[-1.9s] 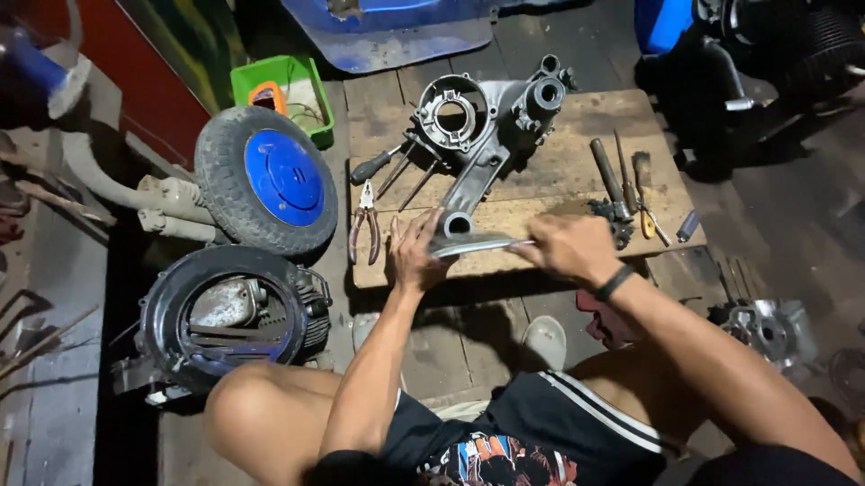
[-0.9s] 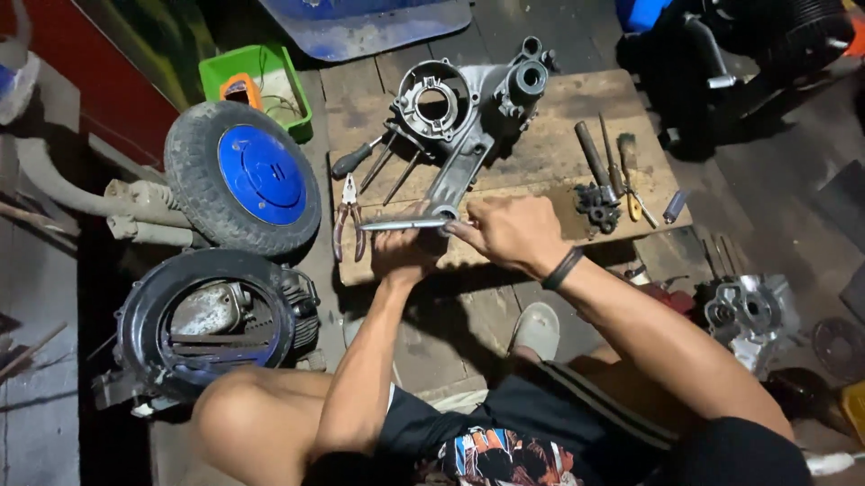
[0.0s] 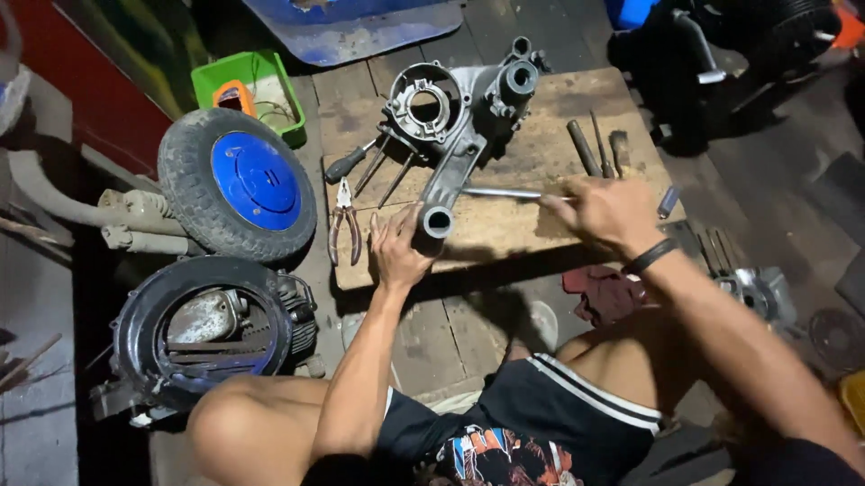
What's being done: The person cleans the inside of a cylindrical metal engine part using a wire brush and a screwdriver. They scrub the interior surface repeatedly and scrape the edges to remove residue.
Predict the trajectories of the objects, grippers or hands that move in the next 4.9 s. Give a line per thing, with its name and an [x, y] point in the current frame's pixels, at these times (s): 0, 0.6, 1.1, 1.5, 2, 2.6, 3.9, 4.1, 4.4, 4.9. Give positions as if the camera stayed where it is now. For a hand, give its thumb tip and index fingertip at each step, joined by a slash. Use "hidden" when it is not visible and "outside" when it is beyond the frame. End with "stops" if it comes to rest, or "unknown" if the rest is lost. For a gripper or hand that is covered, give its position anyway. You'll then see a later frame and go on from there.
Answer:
wire brush with red handle: [530, 196] [502, 198] [520, 196] [508, 211] [507, 218] [542, 211] [446, 239] [510, 261] [450, 226] [455, 232]
right hand: [553, 203]/[574, 202] [528, 203]/[555, 197] [540, 209]/[564, 202] [529, 217]/[558, 211] [532, 226]/[564, 220] [567, 221]/[593, 214] [464, 258]/[482, 265] [530, 282]/[550, 290] [472, 238]/[495, 247] [480, 245]/[502, 241]

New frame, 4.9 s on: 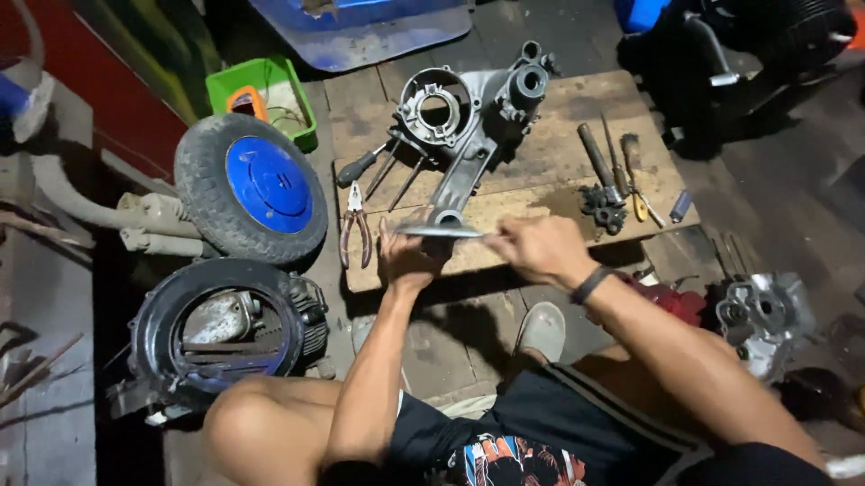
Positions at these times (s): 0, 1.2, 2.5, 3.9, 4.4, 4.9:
wire brush with red handle: [466, 234] [572, 162] [525, 125] [685, 146] [667, 148] [662, 145]
left hand: [451, 236]/[437, 213] [446, 266]/[463, 220] [442, 246]/[434, 231] [431, 244]/[430, 246] [447, 248]/[432, 240] [452, 258]/[446, 231]
right hand: [491, 246]/[514, 242] [566, 208]/[572, 194] [553, 200]/[560, 198] [658, 211]/[675, 206] [650, 209]/[661, 211] [657, 217]/[668, 225]

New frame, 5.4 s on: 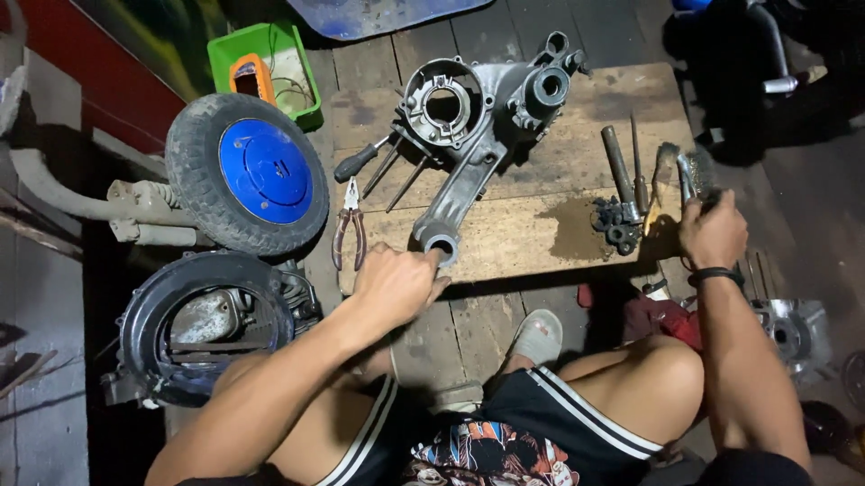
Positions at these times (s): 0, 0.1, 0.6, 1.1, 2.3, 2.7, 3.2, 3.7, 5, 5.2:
thin metal screwdriver-like scraper: hidden hidden [527, 225] [462, 263] stops
left hand: [445, 278]/[433, 258] [452, 280]/[435, 256] [419, 271]/[415, 229] [431, 271]/[434, 232] stops
right hand: [698, 199]/[706, 203] [698, 192]/[701, 191] [515, 228]/[509, 229] [458, 267]/[454, 257] [463, 263]/[459, 249] [462, 269]/[465, 257] [456, 266]/[451, 256] [465, 270]/[456, 255] [446, 259]/[443, 252] [449, 258]/[444, 248]

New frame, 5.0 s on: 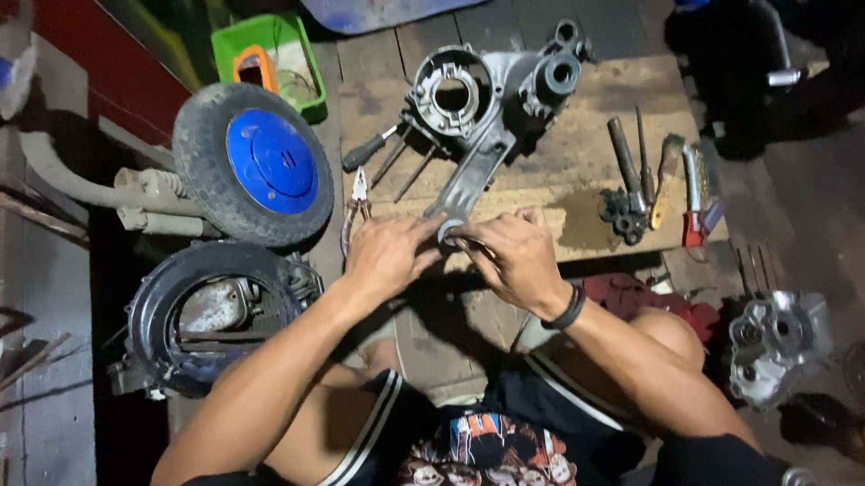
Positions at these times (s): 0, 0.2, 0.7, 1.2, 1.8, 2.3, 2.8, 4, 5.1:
right hand: [462, 244]/[458, 237] [465, 243]/[459, 234] [464, 244]/[459, 232] [466, 249]/[463, 239] [463, 240]/[457, 231] [471, 243]/[468, 233] [467, 244]/[467, 234] [474, 255]/[474, 236] [486, 254]/[478, 236]

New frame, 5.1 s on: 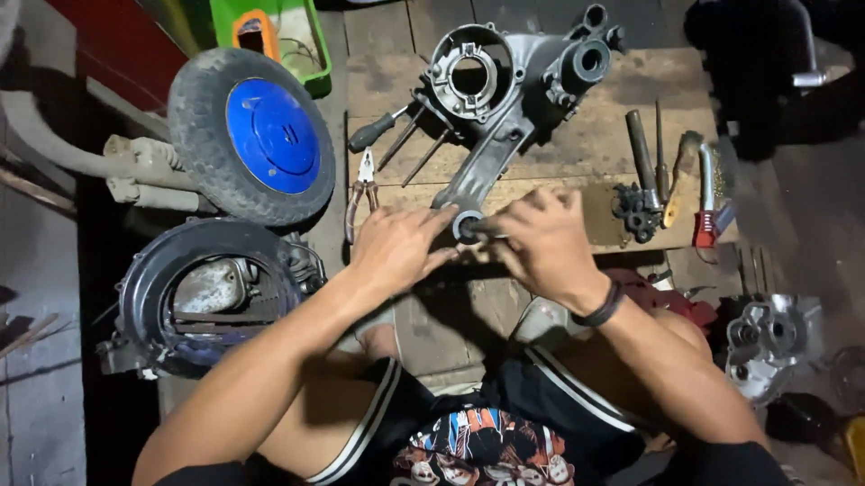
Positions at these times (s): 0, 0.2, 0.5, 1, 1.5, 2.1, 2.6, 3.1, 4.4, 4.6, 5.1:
thin metal screwdriver-like scraper: [489, 235] [590, 201] [574, 184] [558, 177] [536, 204] [503, 232] [492, 232] [490, 237] [492, 237] [497, 237] [500, 236]
grey metal engine crankcase: [510, 109] [513, 110] [512, 101] [511, 99] [504, 109] [496, 117] [490, 115] [492, 119] [489, 117] [493, 120] [496, 120]
left hand: [450, 254]/[453, 212] [445, 258]/[441, 227] [465, 276]/[463, 240] [509, 276]/[474, 241] [445, 244]/[446, 216] [439, 227]/[444, 201] [442, 228]/[446, 203] [441, 231]/[445, 207] [435, 231]/[431, 214] [436, 228]/[433, 210] [440, 227]/[439, 206]
right hand: [501, 249]/[494, 230] [578, 202]/[575, 191] [578, 191]/[570, 188] [559, 183]/[552, 176] [541, 200]/[533, 197] [502, 239]/[506, 235] [501, 242]/[498, 228] [493, 249]/[496, 243] [509, 241]/[500, 229] [516, 243]/[509, 235] [508, 244]/[507, 238]

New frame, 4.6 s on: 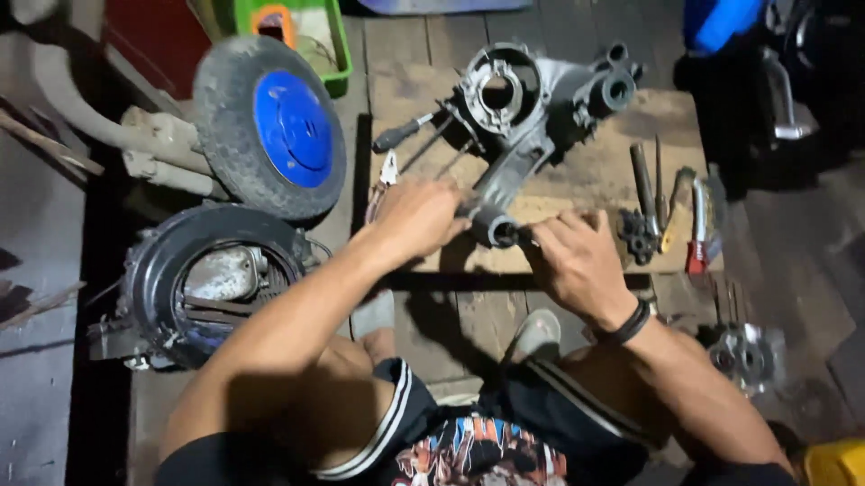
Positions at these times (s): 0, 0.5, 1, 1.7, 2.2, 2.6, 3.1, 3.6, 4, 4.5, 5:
left hand: [469, 226]/[464, 209] [471, 225]/[469, 206] [468, 224]/[464, 204] [473, 224]/[469, 203] [478, 236]/[482, 221] [476, 237]/[479, 226] [473, 232]/[485, 220] [472, 235]/[486, 219] [472, 236]/[483, 222] [474, 233]/[486, 219] [471, 235]/[479, 222]
right hand: [544, 245]/[536, 238] [535, 247]/[533, 241] [529, 244]/[530, 238] [522, 249]/[520, 237] [519, 246]/[517, 235] [519, 243]/[514, 233] [516, 245]/[509, 236] [512, 241]/[510, 235] [514, 237]/[514, 237] [518, 237]/[519, 235] [518, 246]/[521, 240]

